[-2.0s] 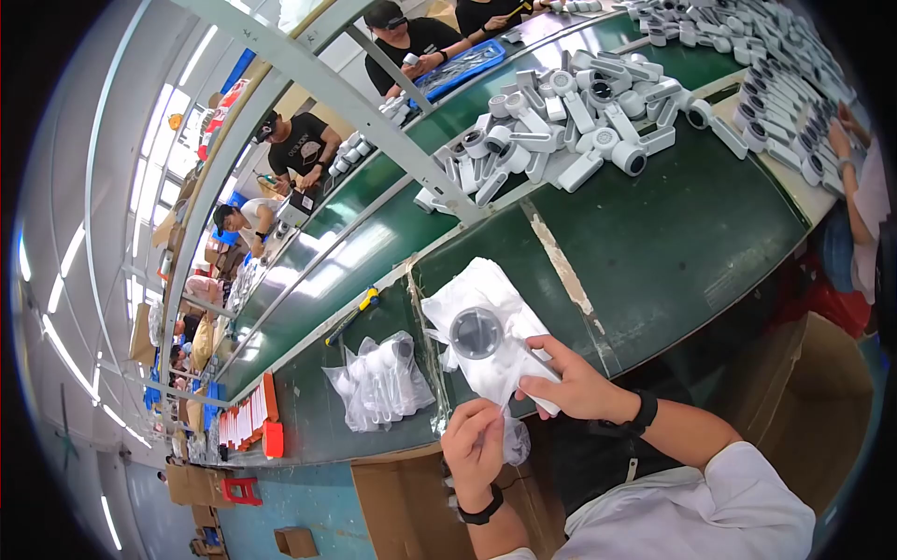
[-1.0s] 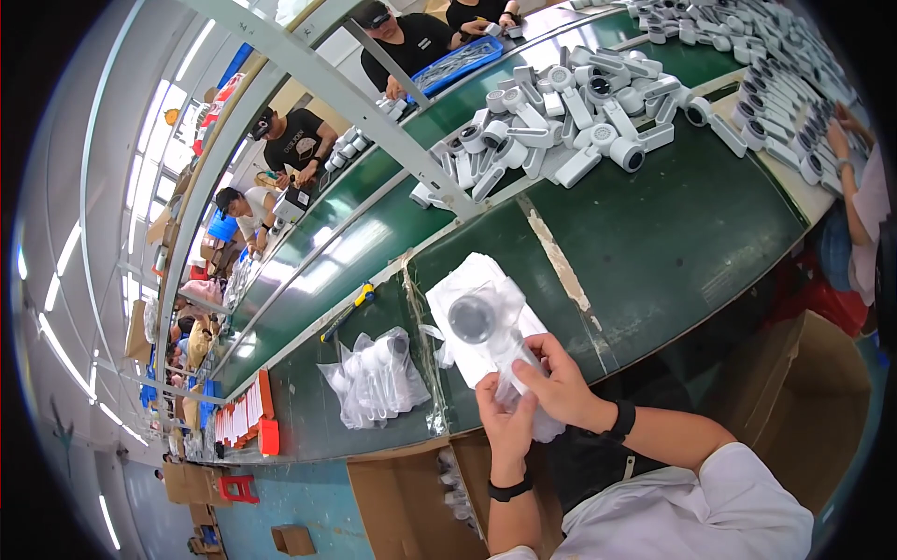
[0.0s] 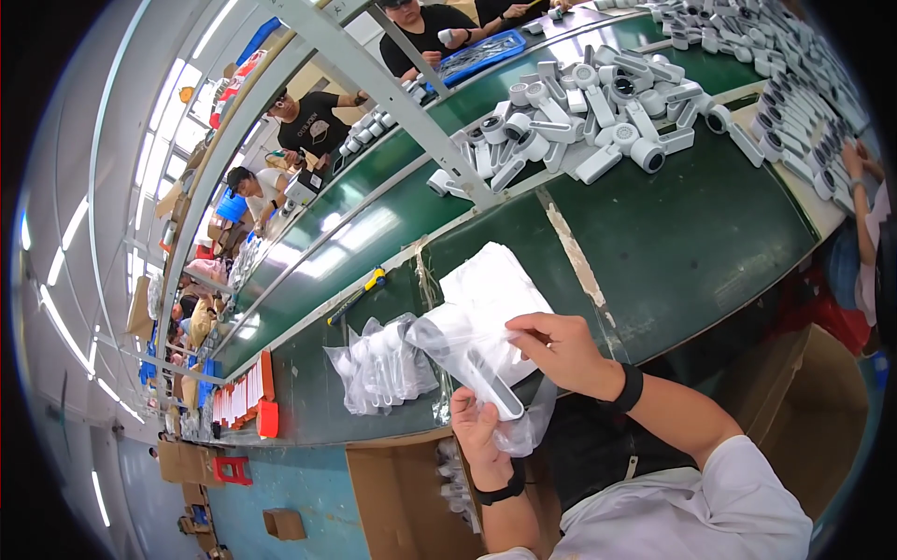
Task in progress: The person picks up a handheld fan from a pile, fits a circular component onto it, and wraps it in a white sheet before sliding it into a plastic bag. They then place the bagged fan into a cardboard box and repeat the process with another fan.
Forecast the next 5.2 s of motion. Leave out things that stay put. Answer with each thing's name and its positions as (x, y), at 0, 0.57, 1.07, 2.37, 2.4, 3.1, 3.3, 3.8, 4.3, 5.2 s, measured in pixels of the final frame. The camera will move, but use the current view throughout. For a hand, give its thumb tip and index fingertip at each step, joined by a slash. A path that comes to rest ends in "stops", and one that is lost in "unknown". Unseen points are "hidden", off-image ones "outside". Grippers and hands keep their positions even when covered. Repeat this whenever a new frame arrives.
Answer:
white handheld fan: (467, 367) (452, 360) (376, 417) (339, 385) stops
white handheld fan: (662, 148) (662, 148) (662, 148) (662, 148) (662, 148) (662, 148) (662, 148) (662, 148) (657, 157) (603, 348)
clear plastic bag: (462, 356) (452, 357) (375, 415) (337, 387) stops
clear plastic bag: (524, 427) (520, 417) (415, 455) (445, 412) (460, 406) (502, 415) (472, 406) (470, 364) (503, 346) (526, 301)
left hand: (490, 406)/(472, 390) (485, 393)/(461, 390) (360, 452)/(354, 455) (413, 407)/(407, 399) (439, 400)/(431, 391) (484, 411)/(476, 402) (452, 410)/(445, 404) (477, 404)/(461, 388) (494, 373)/(486, 366) (541, 353)/(542, 327)
right hand: (514, 340)/(507, 331) (511, 372)/(510, 350) (554, 388)/(551, 379) (535, 404)/(528, 376) (523, 417)/(514, 378) (540, 409)/(535, 397) (577, 378)/(575, 350) (678, 161)/(678, 131) (686, 168)/(685, 152) (635, 363)/(623, 321)

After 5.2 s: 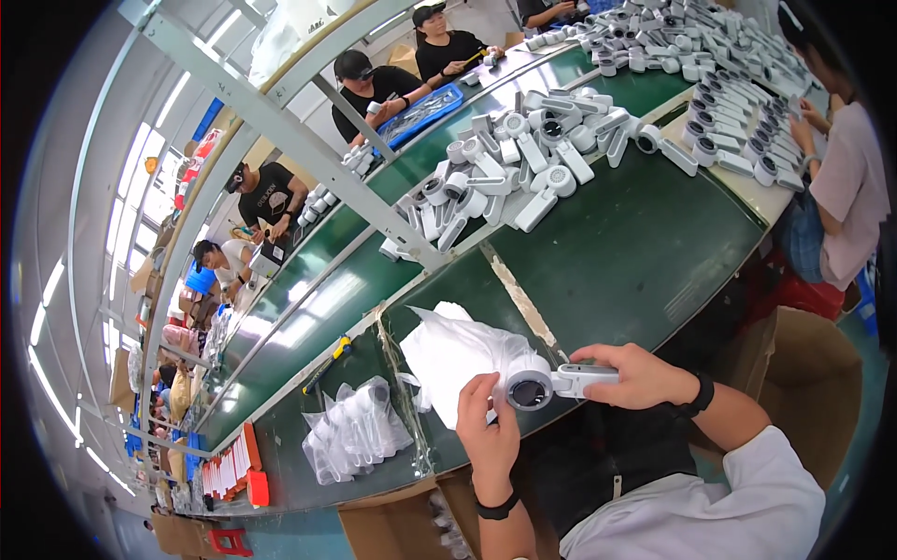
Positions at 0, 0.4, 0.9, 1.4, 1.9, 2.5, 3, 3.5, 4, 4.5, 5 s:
white handheld fan: (556, 384) (552, 385) (540, 387) (526, 386) (528, 363) (526, 348) (478, 386) (480, 391) (349, 482) (318, 470) (312, 457)
clear plastic bag: (476, 353) (491, 363) (500, 382) (463, 373) (473, 326) (520, 344) (472, 377) (479, 383) (357, 479) (316, 468) (310, 457)
left hand: (499, 397)/(495, 374) (504, 408)/(496, 372) (498, 409)/(495, 369) (505, 399)/(497, 361) (521, 394)/(517, 376) (543, 415)/(544, 408) (497, 405)/(505, 385) (511, 409)/(504, 385) (386, 483)/(362, 478) (336, 485)/(319, 488) (357, 445)/(332, 453)
right hand: (590, 392)/(573, 355) (583, 395)/(565, 366) (573, 397)/(557, 364) (552, 404)/(545, 371) (547, 379)/(534, 366) (548, 372)/(532, 347) (513, 415)/(515, 350) (517, 404)/(516, 372) (519, 423)/(516, 416) (530, 403)/(531, 399) (531, 402)/(532, 399)

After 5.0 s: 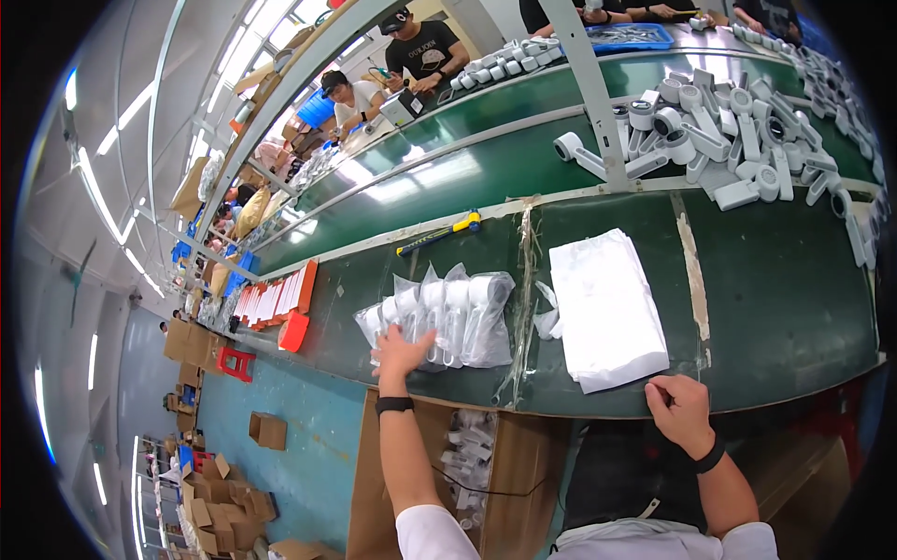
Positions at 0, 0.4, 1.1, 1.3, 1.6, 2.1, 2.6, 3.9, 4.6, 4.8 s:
white handheld fan: (392, 319) (392, 319) (389, 324) (370, 346) (350, 440) hidden hidden hidden hidden hidden
white handheld fan: (373, 329) (373, 329) (374, 329) (360, 353) (343, 449) hidden hidden hidden hidden hidden
clear plastic bag: (392, 319) (392, 319) (388, 325) (369, 347) (349, 440) hidden hidden hidden hidden hidden
clear plastic bag: (370, 326) (370, 326) (371, 329) (358, 353) (341, 450) hidden hidden hidden hidden hidden
bunch of bagged white fans: (404, 318) (404, 318) (399, 317) (387, 338) (366, 434) (464, 499) (476, 500) hidden hidden hidden
bunch of bagged white fans: (478, 319) (478, 319) (478, 319) (478, 319) (478, 319) (478, 319) (478, 319) (418, 359) (469, 468) (470, 458)
left hand: (431, 334)/(396, 331) (425, 338)/(398, 330) (425, 337)/(402, 337) (412, 354)/(387, 358) (394, 454)/(368, 462) (483, 506)/(468, 514) (509, 490)/(506, 499) (432, 383)/(402, 377) (480, 470)/(478, 476) (481, 464)/(477, 469)
right hand: (652, 386)/(655, 384) (649, 387)/(652, 387) (651, 388)/(654, 388) (655, 381)/(658, 381) (661, 380)/(663, 379) (675, 369)/(678, 366) (675, 370)/(678, 369) (645, 390)/(648, 387) (660, 380)/(662, 378) (663, 380)/(665, 378)

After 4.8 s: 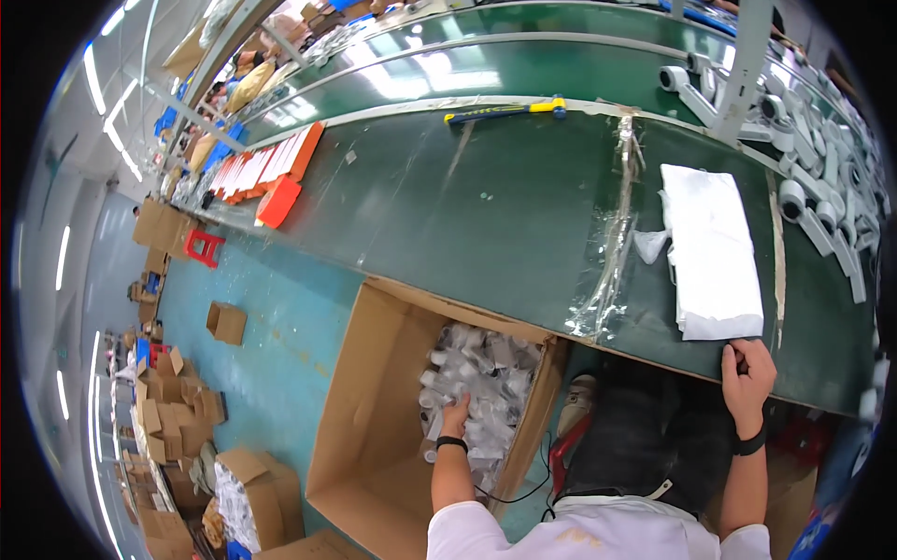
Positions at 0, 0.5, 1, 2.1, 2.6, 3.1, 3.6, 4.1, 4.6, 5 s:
white handheld fan: hidden (843, 354) (843, 354) (789, 354) (775, 354) (774, 358) (780, 345) (776, 271) (796, 314) (769, 384)
clear plastic bag: hidden hidden hidden hidden hidden hidden (705, 269) (725, 275) (735, 293) (751, 317)
left hand: (464, 398)/(456, 402) (496, 310)/(497, 303) (603, 260)/(599, 258) (693, 286)/(691, 278) (695, 317)/(701, 304) (695, 285)/(699, 273) (701, 275)/(699, 262) (716, 289)/(715, 267) (726, 288)/(724, 278) (747, 312)/(747, 304)
right hand: (733, 348)/(736, 346) (720, 360)/(723, 356) (845, 376)/(855, 355) (774, 383)/(782, 362) (763, 382)/(770, 364) (763, 382)/(768, 364) (759, 377)/(763, 350) (753, 306)/(763, 286) (769, 350)/(782, 326) (769, 407)/(792, 326)

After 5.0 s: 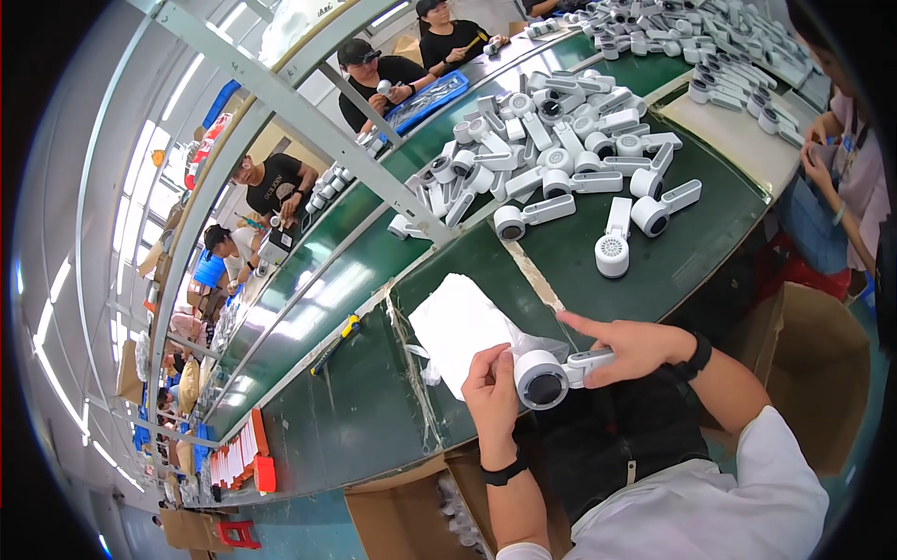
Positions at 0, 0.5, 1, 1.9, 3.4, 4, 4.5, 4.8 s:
white handheld fan: (563, 375) (546, 354) (540, 348) (538, 335) (368, 419) (383, 409) stops
white handheld fan: (615, 239) (615, 239) (615, 239) (615, 239) (615, 239) (583, 254) (558, 328) (547, 340)
clear plastic bag: (516, 350) (508, 346) (516, 338) (537, 334) (373, 418) (383, 409) stops
left hand: (505, 353)/(505, 346) (507, 365)/(506, 358) (529, 371)/(525, 361) (551, 393)/(547, 374) (387, 431)/(376, 433) (497, 383)/(484, 373) (481, 365)/(478, 362) (464, 356)/(463, 353)
right hand: (592, 381)/(562, 312) (564, 376)/(544, 338) (546, 363)/(542, 330) (552, 336)/(541, 328) (634, 237)/(617, 220) (602, 267)/(587, 237) (564, 356)/(558, 332) (547, 373)/(546, 350)

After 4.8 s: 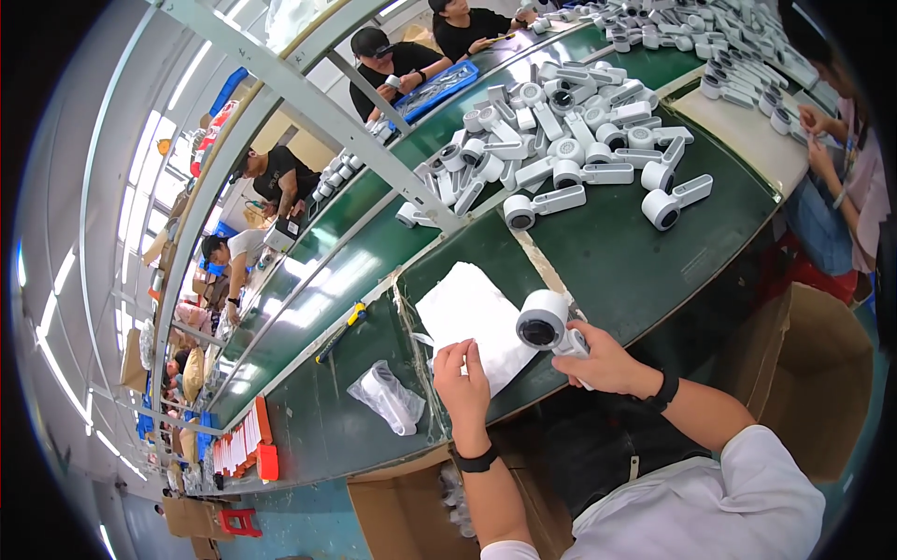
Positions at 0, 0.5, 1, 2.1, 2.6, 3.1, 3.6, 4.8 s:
white handheld fan: (555, 330) (549, 396) (564, 399) (560, 387) (542, 358) (532, 352) (527, 341) (375, 410)
clear plastic bag: (476, 330) (494, 336) (499, 355) (506, 347) (504, 344) (514, 346) (524, 330) (370, 407)
left hand: (471, 345)/(470, 342) (484, 341)/(481, 335) (488, 367)/(483, 356) (509, 360)/(503, 353) (502, 377)/(498, 371) (538, 384)/(538, 381) (517, 382)/(509, 358) (383, 424)/(373, 431)
right hand: (555, 364)/(554, 340) (560, 412)/(551, 374) (579, 420)/(562, 379) (573, 403)/(569, 332) (556, 376)/(550, 339) (538, 362)/(542, 314) (533, 352)/(531, 342) (579, 334)/(580, 330)

